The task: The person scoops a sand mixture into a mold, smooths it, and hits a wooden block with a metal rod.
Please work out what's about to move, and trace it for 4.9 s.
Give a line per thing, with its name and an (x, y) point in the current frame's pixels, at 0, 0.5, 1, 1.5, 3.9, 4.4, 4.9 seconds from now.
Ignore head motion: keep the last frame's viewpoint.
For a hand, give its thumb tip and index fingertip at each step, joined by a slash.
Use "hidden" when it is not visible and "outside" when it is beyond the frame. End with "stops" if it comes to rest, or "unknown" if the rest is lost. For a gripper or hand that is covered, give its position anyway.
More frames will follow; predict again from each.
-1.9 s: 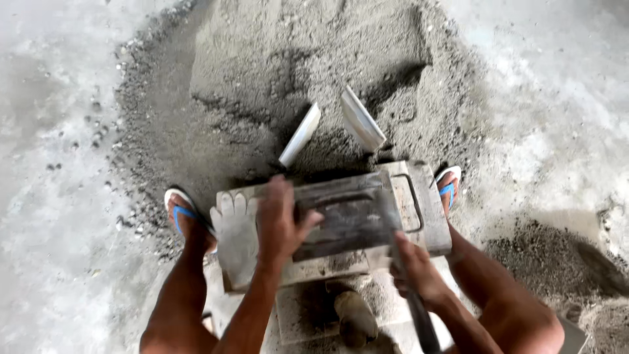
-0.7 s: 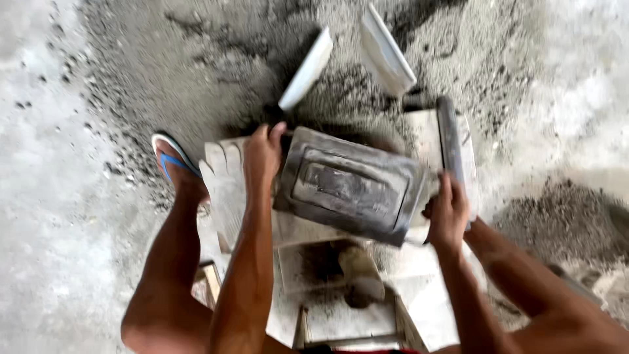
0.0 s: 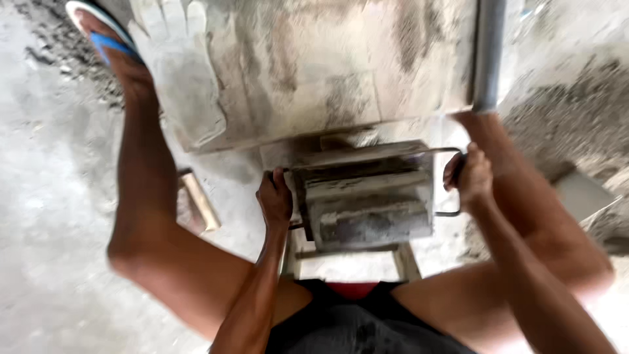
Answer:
metal brick mold with handles: (364, 177) (350, 160) stops
dark metal mold lid: (371, 220) (359, 230) (363, 191) (240, 97) hidden hidden hidden
molded cement brick: (369, 189) (369, 197) (369, 197) (369, 197) hidden hidden outside
left hand: (274, 167)/(283, 185) (278, 160)/(273, 163) (390, 243)/(382, 199) (255, 128)/(215, 111) unknown
right hand: (467, 142)/(439, 168) (426, 148)/(430, 139) (447, 242)/(442, 202) (262, 137)/(240, 97) unknown

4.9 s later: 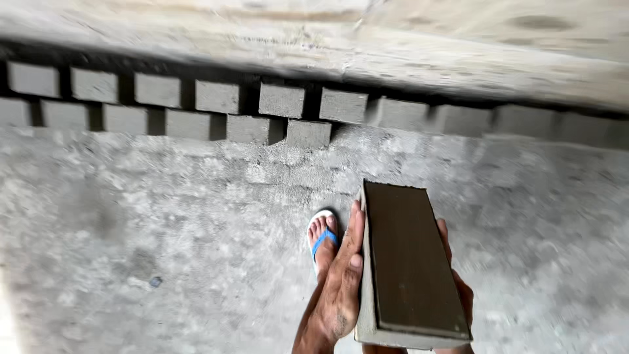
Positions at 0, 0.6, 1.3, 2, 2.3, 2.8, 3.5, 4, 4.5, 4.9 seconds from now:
molded cement brick: (409, 264) (374, 160) (379, 152) (371, 150) (371, 150) hidden hidden hidden hidden hidden
black rectangular base plate: hidden (369, 187) (373, 174) (368, 232) outside hidden outside outside outside outside
left hand: (357, 254)/(362, 209) (342, 153)/(345, 145) (341, 156)/(343, 143) (342, 238)/(335, 216) outside outside outside outside outside outside
right hand: (451, 286)/(447, 249) (395, 158)/(390, 151) (405, 156)/(396, 154) (382, 215)/(374, 206) outside unknown

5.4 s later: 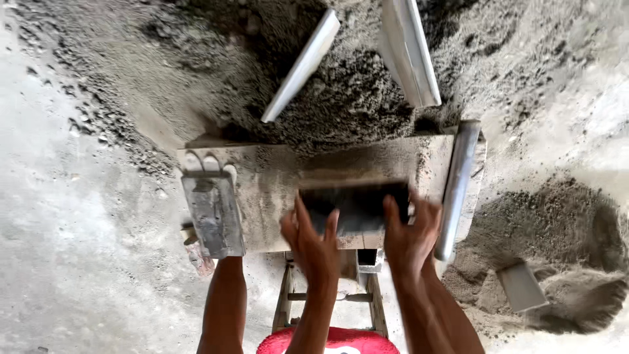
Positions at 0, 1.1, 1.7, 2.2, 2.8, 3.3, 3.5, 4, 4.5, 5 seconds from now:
metal brick mold with handles: (354, 262) (354, 262) (354, 262) (348, 278) (345, 228) (351, 208) (356, 214) stops
black rectangular base plate: (354, 207) (341, 223) (341, 223) (341, 223) (341, 223) (341, 223) hidden hidden hidden hidden
flat metal scraper: (301, 66) (301, 66) (301, 66) (301, 66) (301, 66) (301, 66) (301, 66) outside (235, 87) (281, 64)
flat metal scraper: (411, 51) (411, 51) (411, 51) (411, 51) (411, 51) (411, 51) (411, 51) (493, 10) (423, 59) (404, 52)
left hand: (339, 210)/(296, 194) (326, 245)/(274, 221) (281, 240)/(279, 238) (278, 267)/(285, 270) (236, 208)/(247, 202) (236, 189)/(244, 184) (251, 120)/(242, 105) outside (227, 99)/(219, 97) (281, 90)/(283, 104)
right hand: (385, 195)/(408, 186) (402, 231)/(427, 230) (409, 257)/(416, 242) (417, 269)/(410, 270) (444, 225)/(427, 216) (460, 200)/(449, 193) (462, 151)/(467, 133) (499, 43)/(511, 23) (433, 77)/(439, 83) (400, 77)/(397, 76)

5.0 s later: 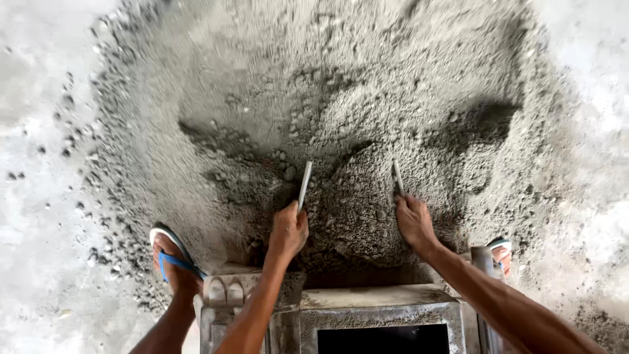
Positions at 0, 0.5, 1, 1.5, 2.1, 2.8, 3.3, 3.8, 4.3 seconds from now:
flat metal scraper: (304, 192) (313, 213) (347, 306) outside (291, 243) (335, 348) outside (381, 327) (277, 280)
flat metal scraper: (398, 185) (438, 190) (493, 255) outside (359, 250) outside (472, 347) outside (358, 258)
left hand: (302, 212)/(303, 222) (315, 224)/(315, 225) (329, 294)/(332, 299) (349, 334)/(345, 335) (292, 240)/(282, 226) outside/(318, 330) outside/(318, 340) (343, 327)/(369, 295) (269, 283)/(257, 254)
right hand: (400, 202)/(396, 202) (436, 215)/(427, 206) (487, 289)/(480, 306) outside (381, 250)/(381, 238) outside outside outside (366, 253)/(360, 232)

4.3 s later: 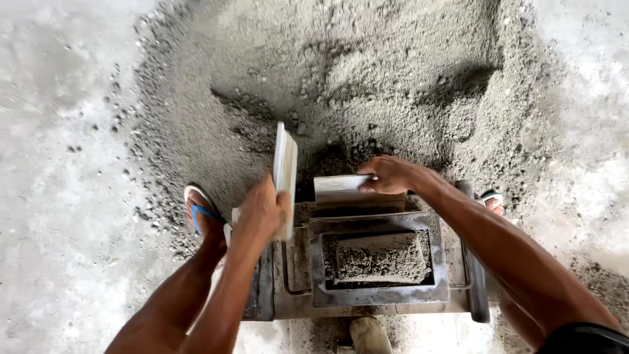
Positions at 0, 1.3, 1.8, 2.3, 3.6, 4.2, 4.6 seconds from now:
flat metal scraper: (285, 179) (359, 223) (287, 170) (347, 139) stops
flat metal scraper: (354, 192) (407, 260) (448, 167) (410, 139) stops
wooden tamping block: hidden hidden hidden (218, 315) (227, 340) (309, 243) (332, 244)
left hand: (280, 193)/(271, 177) (327, 266)/(352, 237) (277, 177)/(271, 167) (297, 194)/(294, 209) (225, 343)/(207, 334) (337, 276)/(313, 250) (371, 272)/(351, 241)
right hand: (360, 186)/(356, 172) (436, 297)/(432, 289) (445, 176)/(459, 185) (459, 201)/(465, 192) outside (387, 312)/(381, 306) (378, 314)/(373, 307)

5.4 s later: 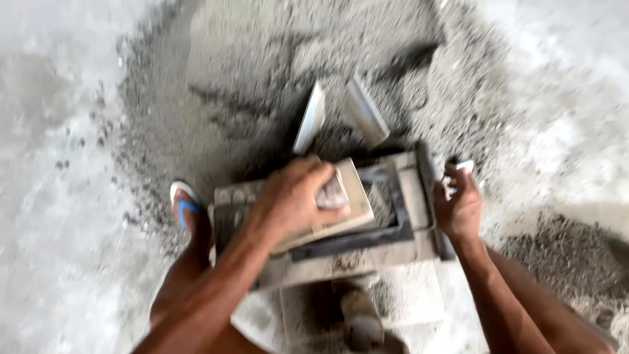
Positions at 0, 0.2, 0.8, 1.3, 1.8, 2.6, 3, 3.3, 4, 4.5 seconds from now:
metal rod: (433, 201) (435, 201) (446, 195) (437, 196) (406, 240) (387, 264) (389, 256) (393, 250) (440, 238) (409, 197)
wooden tamping block: (319, 205) (346, 202) (348, 206) (347, 206) (345, 205) (338, 212) (338, 206) (337, 209) (347, 203) (342, 193)
left hand: (342, 216)/(329, 178) (376, 211)/(361, 181) (388, 218)/(373, 187) (351, 232)/(323, 173) (318, 241)/(311, 187) (330, 241)/(312, 187) (328, 241)/(312, 187) (328, 239)/(310, 188) (369, 223)/(359, 183) (366, 221)/(361, 182)
right hand: (438, 186)/(439, 180) (424, 182)/(438, 170) (433, 186)/(442, 178) (431, 189)/(417, 175) (396, 235)/(388, 235) (368, 209)/(358, 237) (365, 214)/(357, 244) (380, 213)/(375, 237) (418, 195)/(417, 226) (392, 202)/(377, 187)

